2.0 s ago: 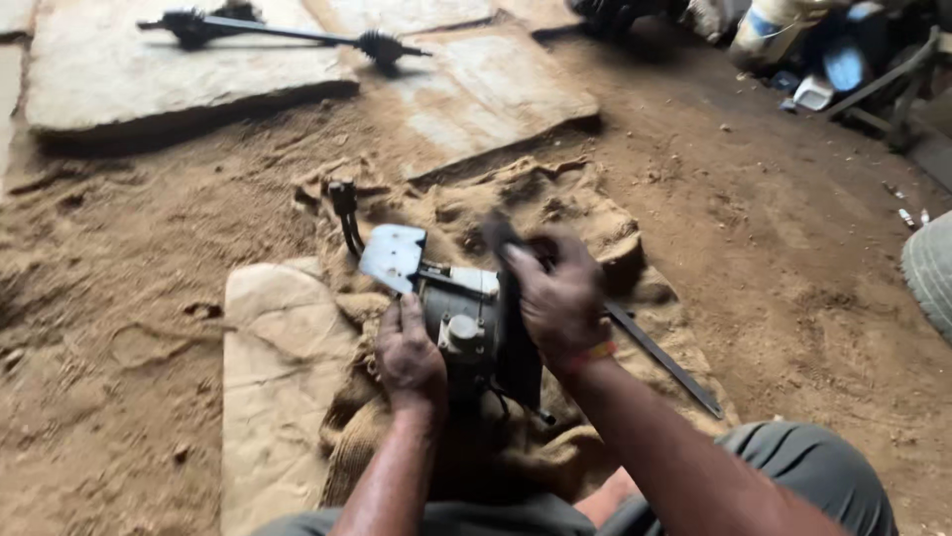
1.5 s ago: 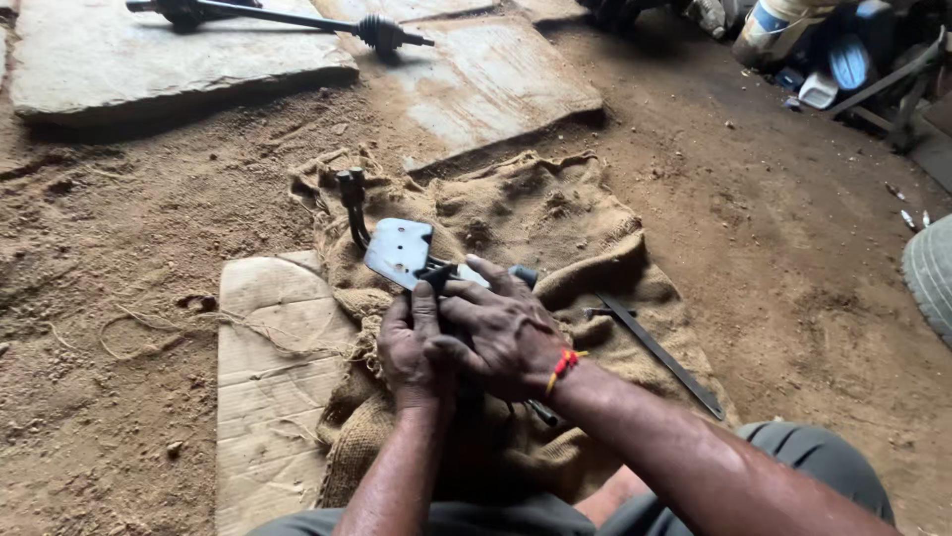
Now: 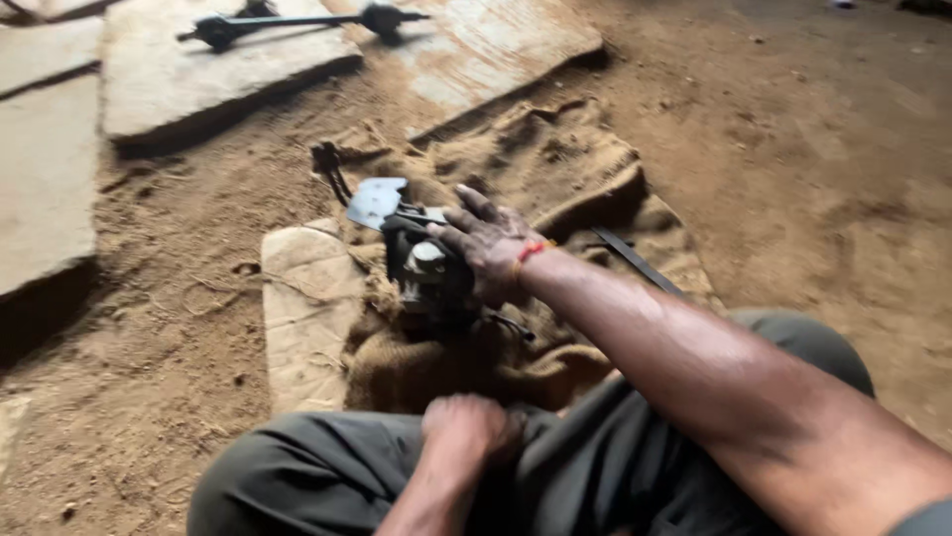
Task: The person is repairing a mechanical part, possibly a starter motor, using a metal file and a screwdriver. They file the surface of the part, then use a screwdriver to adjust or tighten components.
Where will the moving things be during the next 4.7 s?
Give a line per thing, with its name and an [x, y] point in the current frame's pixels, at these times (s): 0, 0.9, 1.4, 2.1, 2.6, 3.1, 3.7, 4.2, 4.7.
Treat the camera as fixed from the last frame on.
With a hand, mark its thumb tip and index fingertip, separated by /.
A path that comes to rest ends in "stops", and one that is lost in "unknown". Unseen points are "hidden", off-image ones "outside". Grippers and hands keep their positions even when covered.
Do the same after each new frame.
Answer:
round metal mechanical part with bracket and pipes: [424, 259] [424, 259] [424, 259] [424, 259] [423, 249] [415, 239] [419, 250] [414, 252] [412, 246]
dark cloth rag: [408, 232] [392, 232] [388, 225] [387, 231] [410, 226] [453, 187] [408, 224] [490, 262] [474, 288]
left hand: [511, 420]/[486, 423] [498, 469]/[460, 467] [524, 466]/[483, 467] [460, 344]/[431, 333] [438, 268]/[392, 237] [435, 272]/[388, 231] [424, 277]/[396, 226] [401, 286]/[368, 240] [406, 277]/[370, 240]
right hand: [471, 302]/[433, 225] [454, 297]/[423, 225] [446, 289]/[418, 223] [458, 303]/[417, 228] [450, 273]/[418, 230] [455, 155]/[432, 141] [440, 258]/[423, 229] [492, 242]/[479, 232] [470, 316]/[469, 298]

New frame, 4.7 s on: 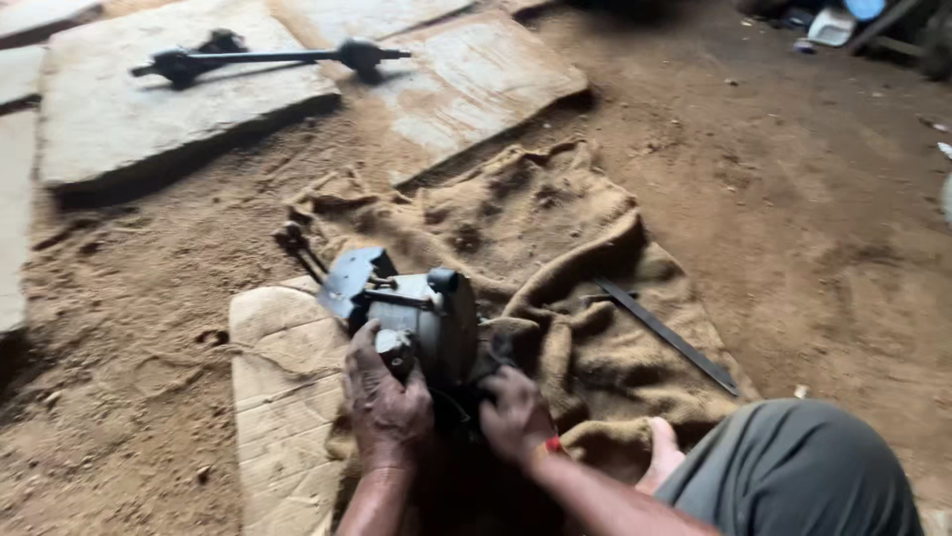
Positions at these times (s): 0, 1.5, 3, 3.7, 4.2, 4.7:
round metal mechanical part with bracket and pipes: [419, 328] [419, 332] [417, 336] [403, 337] [397, 338] [402, 324]
dark cloth rag: [488, 365] [478, 363] [442, 431] [475, 309] [449, 302] [476, 315]
left hand: [414, 366]/[371, 326] [419, 389]/[371, 319] [412, 406]/[366, 328] [405, 384]/[365, 321] [391, 342]/[360, 327] [403, 334]/[372, 310]
right hand: [484, 399]/[482, 378] [497, 384]/[482, 359] [443, 463]/[441, 415] [459, 366]/[472, 318] [462, 317]/[460, 289] [486, 326]/[482, 303]

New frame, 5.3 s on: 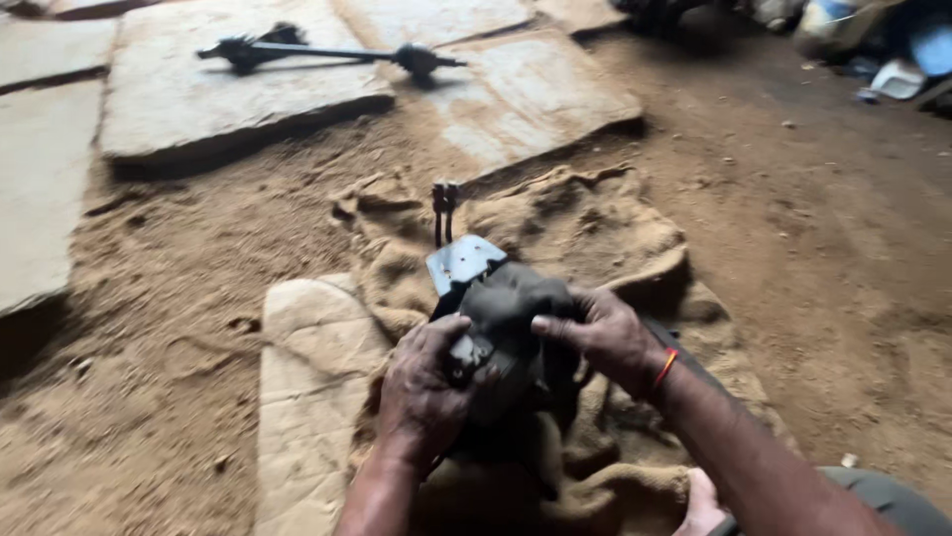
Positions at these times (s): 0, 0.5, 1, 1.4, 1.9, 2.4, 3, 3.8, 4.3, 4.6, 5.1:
round metal mechanical part with bracket and pipes: [476, 342] [504, 332] [498, 340] [490, 350] [504, 347] [511, 356] [450, 373] [436, 355] [469, 344] [468, 341] [474, 331]
dark cloth rag: [518, 313] [556, 297] [452, 263] [441, 246] [594, 360] [563, 348] [539, 378] [541, 384] [573, 359] [592, 295] [442, 334]
left hand: [497, 371]/[469, 323] [511, 359]/[480, 322] [507, 360]/[480, 324] [515, 365]/[481, 328] [509, 365]/[480, 324] [499, 381]/[472, 336] [410, 323]/[362, 349] [387, 296]/[373, 309] [409, 312]/[410, 333] [405, 312]/[400, 324] [419, 320]/[405, 321]
right hand: [542, 326]/[528, 318] [583, 276]/[563, 286] [450, 309]/[452, 280] [469, 295]/[463, 280] [593, 324]/[574, 310] [556, 329]/[532, 341] [557, 332]/[539, 331] [512, 350]/[521, 322] [541, 323]/[531, 308] [602, 270]/[588, 258] [456, 403]/[431, 359]

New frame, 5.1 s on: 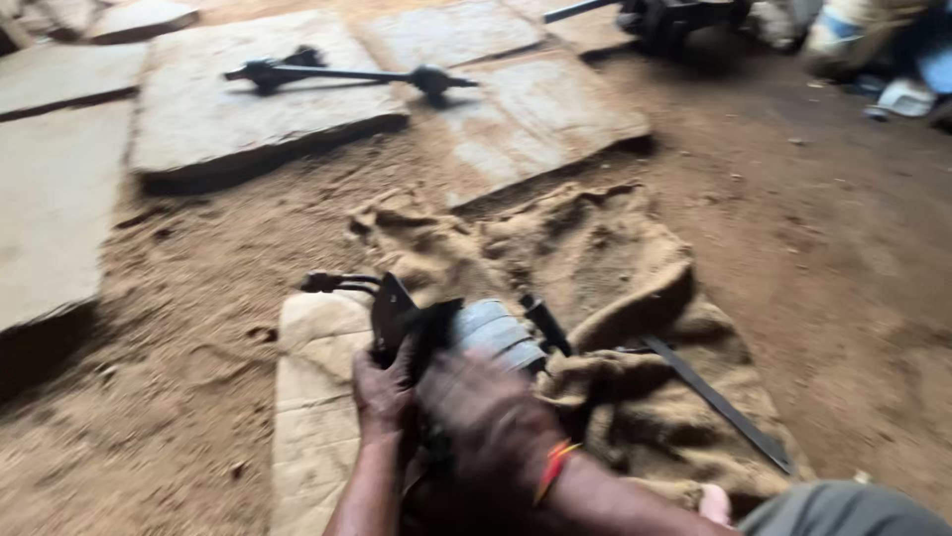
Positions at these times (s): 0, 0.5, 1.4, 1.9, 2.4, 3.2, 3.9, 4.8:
round metal mechanical part with bracket and pipes: [469, 350] [463, 348] [483, 332] [476, 363] [478, 343] [461, 350] [450, 388] [473, 397]
dark cloth rag: [434, 357] [463, 330] [406, 321] [406, 250] [439, 408] [530, 321] [526, 390] [557, 363]
left hand: [414, 340]/[400, 341] [434, 337]/[408, 332] [414, 349]/[423, 313] [395, 328]/[419, 316] [394, 336]/[412, 328] [408, 335]/[407, 318] [344, 334]/[382, 347] [362, 334]/[392, 337]
right hand: [450, 427]/[424, 383] [480, 348]/[467, 324] [431, 378]/[412, 347] [414, 257]/[394, 239] [501, 446]/[465, 405] [493, 388]/[479, 351] [552, 339]/[548, 333] [577, 311]/[546, 322]

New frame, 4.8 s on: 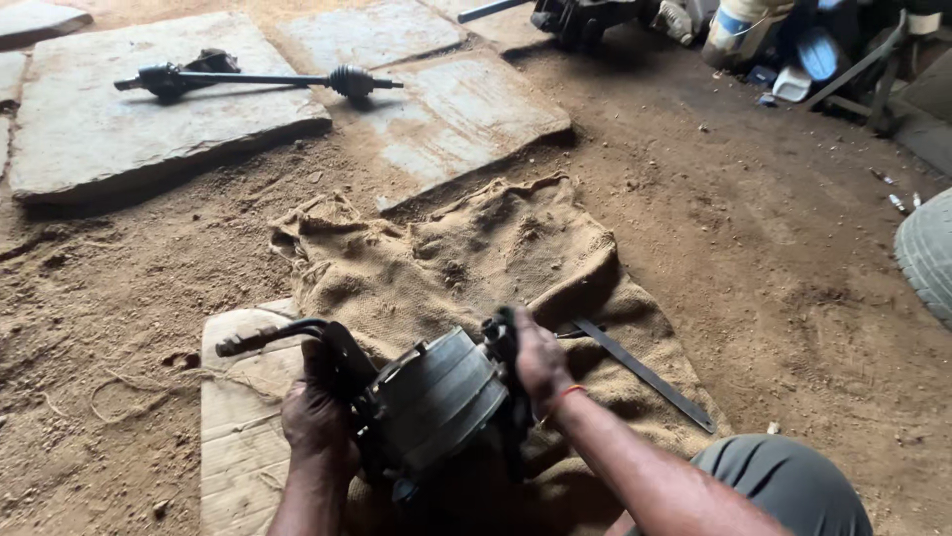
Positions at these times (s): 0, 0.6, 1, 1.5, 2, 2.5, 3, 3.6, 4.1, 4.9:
round metal mechanical part with bracket and pipes: [428, 399] [428, 404] [414, 421] [408, 412] [406, 421] [402, 430] [403, 430] [409, 438] [418, 456] [435, 400]
dark cloth rag: [509, 357] [494, 341] [478, 375] [593, 299] [505, 323] [479, 371] [548, 323] [533, 384] [476, 382] [507, 346]
left hand: [309, 346]/[341, 346] [303, 342]/[342, 348] [283, 353]/[321, 362] [274, 344]/[309, 360] [274, 351]/[306, 362] [268, 351]/[302, 374] [274, 347]/[305, 369] [293, 354]/[316, 373] [328, 356]/[345, 380] [367, 361]/[359, 324]
right hand: [524, 306]/[496, 319] [507, 351]/[501, 327] [480, 382]/[490, 374] [631, 264]/[635, 254] [514, 308]/[505, 297] [471, 392]/[475, 377] [579, 272]/[572, 266] [537, 327]/[518, 315] [494, 371]/[493, 367] [507, 356]/[483, 354]

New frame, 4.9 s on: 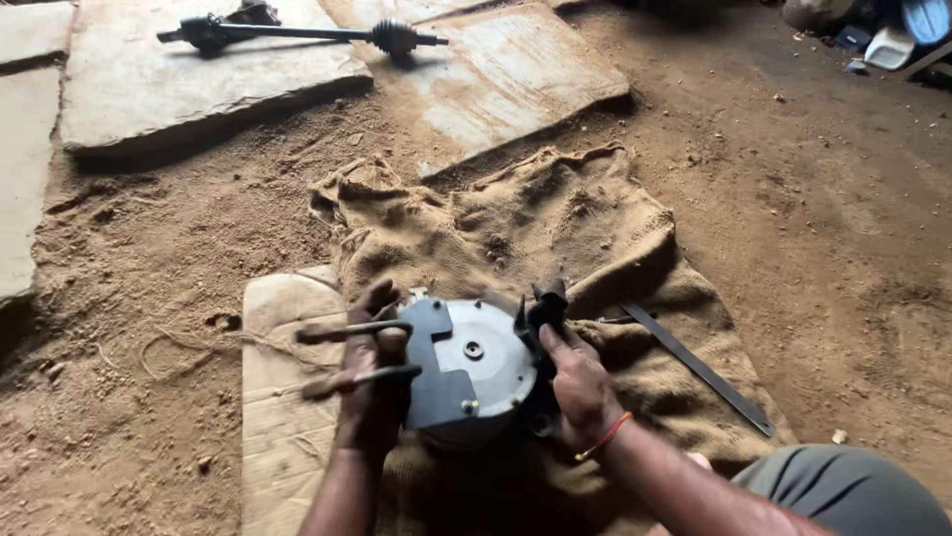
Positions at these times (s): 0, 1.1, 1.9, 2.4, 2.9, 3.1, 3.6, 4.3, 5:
round metal mechanical part with bracket and pipes: [464, 369] [443, 371] [464, 356] [455, 363] [445, 371] [436, 367] [446, 375] stops
dark cloth rag: [541, 316] [510, 317] [673, 254] [637, 270] stops
small thin hand tool: [617, 320] hidden [608, 305] [636, 247] [500, 344] [491, 342] [483, 359] [445, 319] [454, 313]
left hand: [395, 327]/[386, 287] [375, 328]/[379, 291] [400, 324]/[400, 286] [393, 326]/[398, 290] [383, 325]/[390, 288] [382, 325]/[388, 287] [391, 330]/[392, 289] stops
right hand: [542, 327]/[516, 323] [534, 333]/[522, 326] [606, 314]/[608, 298] [653, 202]/[646, 203] [505, 335]/[512, 341] [509, 349]/[508, 330] [486, 349]/[494, 343] [458, 316]/[461, 296] [471, 307]/[457, 288]

